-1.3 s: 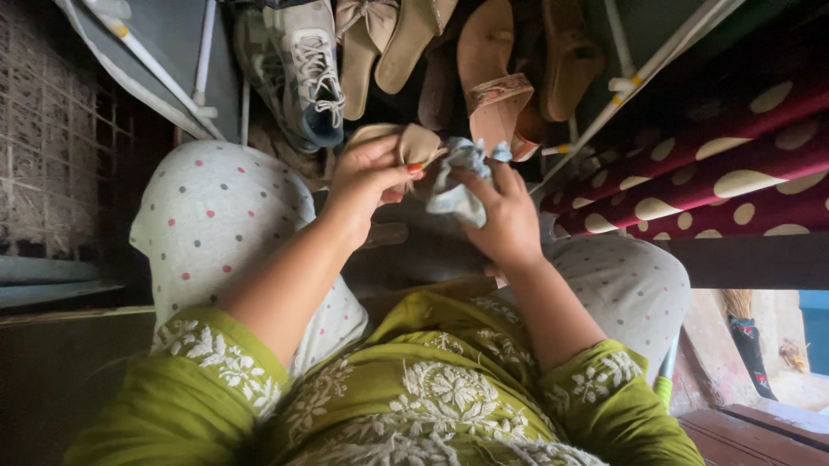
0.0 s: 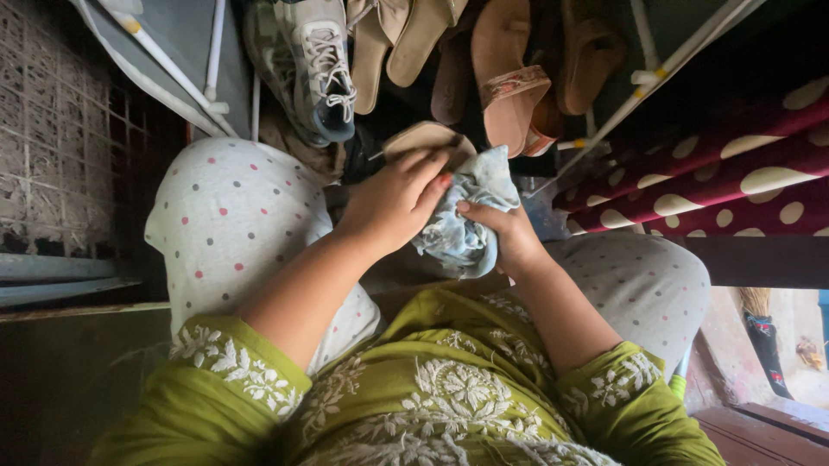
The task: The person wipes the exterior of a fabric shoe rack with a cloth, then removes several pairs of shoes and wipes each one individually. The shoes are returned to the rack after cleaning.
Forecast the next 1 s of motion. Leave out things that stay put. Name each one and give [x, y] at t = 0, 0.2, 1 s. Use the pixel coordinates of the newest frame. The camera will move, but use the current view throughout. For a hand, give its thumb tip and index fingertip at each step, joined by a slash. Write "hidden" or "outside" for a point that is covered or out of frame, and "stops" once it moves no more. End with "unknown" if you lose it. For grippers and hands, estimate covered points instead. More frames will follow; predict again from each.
beige sandal with bow: [427, 145] [425, 152] [435, 174]
light blue cloth: [469, 214] [467, 211] [479, 192]
left hand: [442, 184]/[447, 149] [420, 199]/[436, 156] [423, 160]/[431, 170]
right hand: [464, 207]/[462, 176] [465, 211]/[459, 178] [466, 199]/[488, 163]

